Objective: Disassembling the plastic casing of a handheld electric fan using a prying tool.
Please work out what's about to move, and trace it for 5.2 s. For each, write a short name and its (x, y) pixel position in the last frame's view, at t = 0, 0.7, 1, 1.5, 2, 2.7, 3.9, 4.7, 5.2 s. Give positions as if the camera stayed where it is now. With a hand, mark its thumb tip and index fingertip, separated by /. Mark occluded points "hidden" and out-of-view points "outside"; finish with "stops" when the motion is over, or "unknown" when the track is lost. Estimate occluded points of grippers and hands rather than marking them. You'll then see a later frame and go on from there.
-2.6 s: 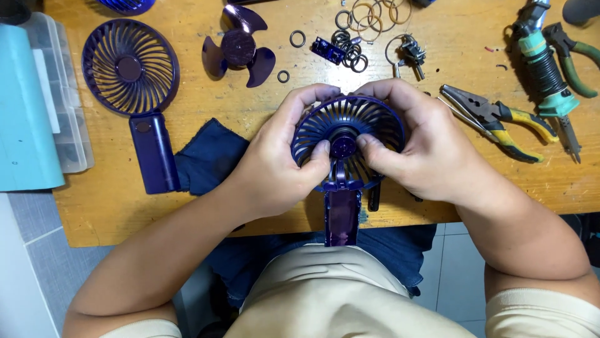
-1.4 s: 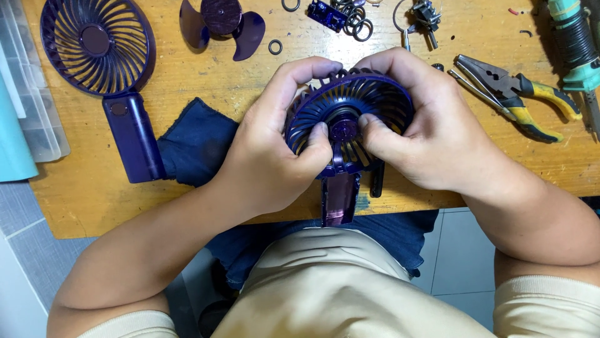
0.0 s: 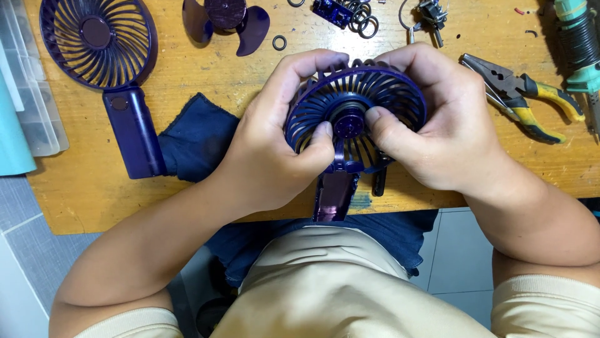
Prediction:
purple fan casing half with motor hub and hollow handle: (348, 131) (342, 128) (331, 123) (333, 134) (348, 136) (353, 141) (336, 119) stops
left hand: (324, 129)/(339, 58) (319, 118)/(333, 59) (313, 113)/(332, 55) (311, 127)/(328, 53) (321, 135)/(335, 38) (321, 135)/(324, 140) (297, 124)/(320, 109) (287, 124)/(314, 110) (294, 117)/(316, 111)
right hand: (372, 110)/(376, 78) (366, 113)/(362, 102) (360, 215)/(358, 107) (365, 161)/(359, 122) (390, 169)/(377, 126) (394, 163)/(374, 131) (363, 137)/(345, 112) (362, 136)/(343, 114) (357, 141)/(346, 111)

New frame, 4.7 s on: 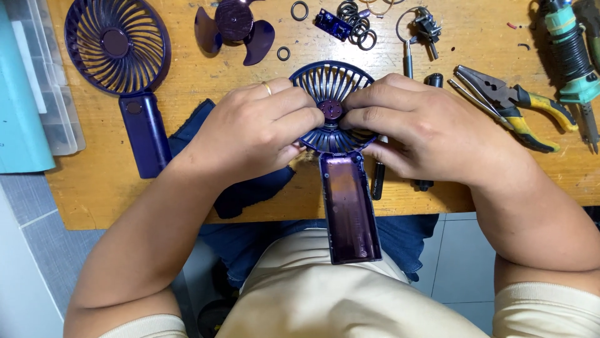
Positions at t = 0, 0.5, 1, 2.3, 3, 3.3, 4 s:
purple fan casing half with motor hub and hollow handle: (334, 126) (335, 125) (338, 120) (348, 146) (345, 147) (343, 142) (335, 112)
left hand: (292, 130)/(317, 117) (297, 123)/(318, 118) (291, 115)/(314, 111) (327, 133)/(342, 114) (330, 128)/(349, 103) (329, 117)/(342, 98) (272, 61)/(283, 40)
right hand: (362, 142)/(344, 121) (358, 146)/(347, 118) (360, 130)/(365, 124) (364, 122)/(382, 79) (360, 123)/(373, 95) (357, 112)/(369, 85) (375, 71)/(381, 41)

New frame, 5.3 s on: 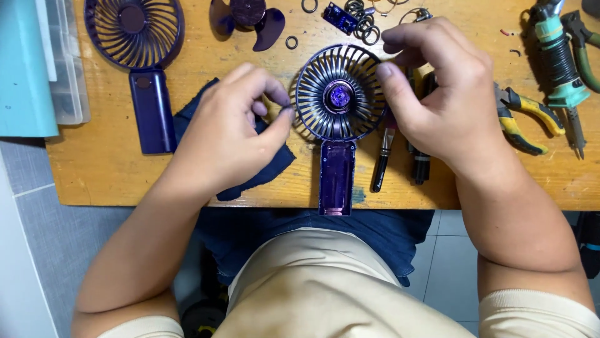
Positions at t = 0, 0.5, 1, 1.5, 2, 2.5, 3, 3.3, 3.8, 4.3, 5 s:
black rubber O-ring: (287, 109) (356, 89) (346, 94) (347, 108) (344, 101) (344, 102) (344, 105) (340, 105) (337, 105) (340, 102) hidden
left hand: (286, 115)/(284, 112) (353, 103)/(348, 87) (317, 87)/(311, 66) (343, 119)/(337, 64) (340, 111)/(336, 60) (337, 114)/(339, 65) (338, 119)/(341, 66) (338, 118)/(340, 66) (337, 118)/(342, 67) (337, 111)/(342, 66) (331, 105)/(343, 66)
right hand: (386, 63)/(388, 41) (366, 91)/(372, 91) (353, 98)/(358, 95) (357, 103)/(365, 103) (355, 101)/(356, 92) (359, 100)/(361, 96) (357, 103)/(354, 94) (350, 100)/(359, 96) (350, 100)/(355, 89) (351, 95)/(360, 91) (353, 91)/(359, 95)

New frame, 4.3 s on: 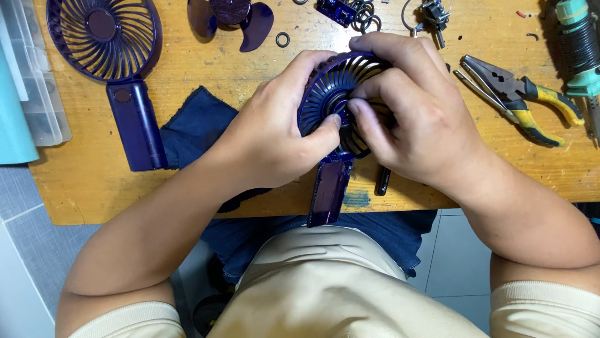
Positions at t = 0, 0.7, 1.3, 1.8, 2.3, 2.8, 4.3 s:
purple fan casing half with motor hub and hollow handle: (341, 118) (341, 120) (341, 121) (341, 125) (344, 125) (351, 114) (357, 120)
left hand: (338, 116)/(342, 63) (331, 110)/(342, 63) (329, 108)/(345, 66) (325, 107)/(342, 65) (331, 118)/(345, 62) (327, 113)/(351, 46) (334, 100)/(351, 80)
right hand: (353, 99)/(364, 93) (355, 93)/(362, 96) (357, 92)/(365, 98) (364, 104)/(346, 95) (343, 126)/(346, 91) (370, 101)/(410, 18) (377, 101)/(372, 44)

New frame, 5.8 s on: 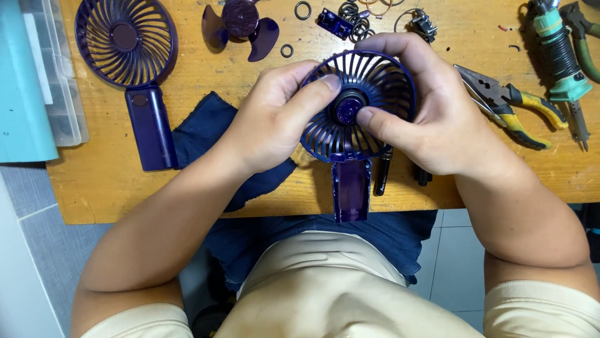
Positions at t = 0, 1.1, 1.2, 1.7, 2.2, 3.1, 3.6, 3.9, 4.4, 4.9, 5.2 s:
purple fan casing half with motor hub and hollow handle: (350, 118) (329, 94) (303, 93) (288, 97) (271, 75) (323, 112) (330, 113) stops
black rubber O-ring: hidden hidden hidden hidden hidden (378, 61) (352, 81) (348, 90) (346, 95) (344, 99) (333, 107)
left hand: (335, 79)/(347, 96) (319, 87)/(335, 51) (290, 77)/(322, 50) (275, 82)/(308, 63) outside (305, 58)/(304, 83) (336, 95)/(325, 44) (340, 101)/(339, 93) (341, 104)/(341, 94) (330, 105)/(325, 103) (324, 109)/(317, 111)
right hand: (361, 111)/(365, 47) (454, 59)/outside (427, 77)/(430, 13) (333, 140)/(334, 113) (295, 155)/(277, 147) (391, 63)/(388, 53) (367, 82)/(363, 71) (358, 96)/(359, 86) (356, 99)/(357, 91) (358, 100)/(364, 98) (346, 109)/(357, 109)

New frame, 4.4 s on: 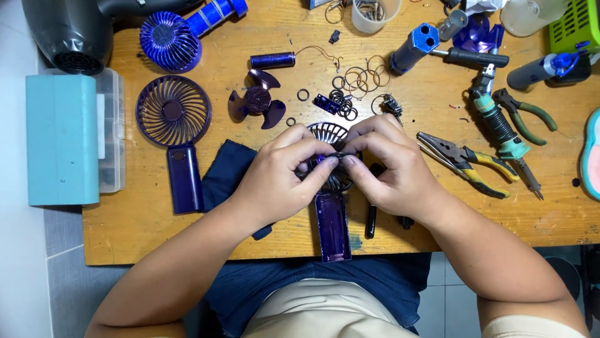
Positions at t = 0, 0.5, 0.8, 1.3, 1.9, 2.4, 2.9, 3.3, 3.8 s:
black rubber O-ring: (337, 155) (336, 158) (328, 164) (326, 167) (326, 162) (324, 159) stops
left hand: (334, 162)/(333, 155) (326, 162)/(322, 161) (321, 165)/(316, 167) (314, 169)/(312, 169) (315, 166)/(311, 166) (316, 163)/(309, 165) (317, 164)/(310, 163) (319, 164)/(308, 164) (316, 164)/(311, 150)
right hand: (345, 158)/(345, 153) (347, 159)/(352, 157) (339, 166)/(348, 166) (339, 167)/(345, 169) (335, 164)/(346, 167) (334, 161)/(344, 162) (333, 160)/(344, 160) (331, 159)/(344, 158) (342, 150)/(341, 145)

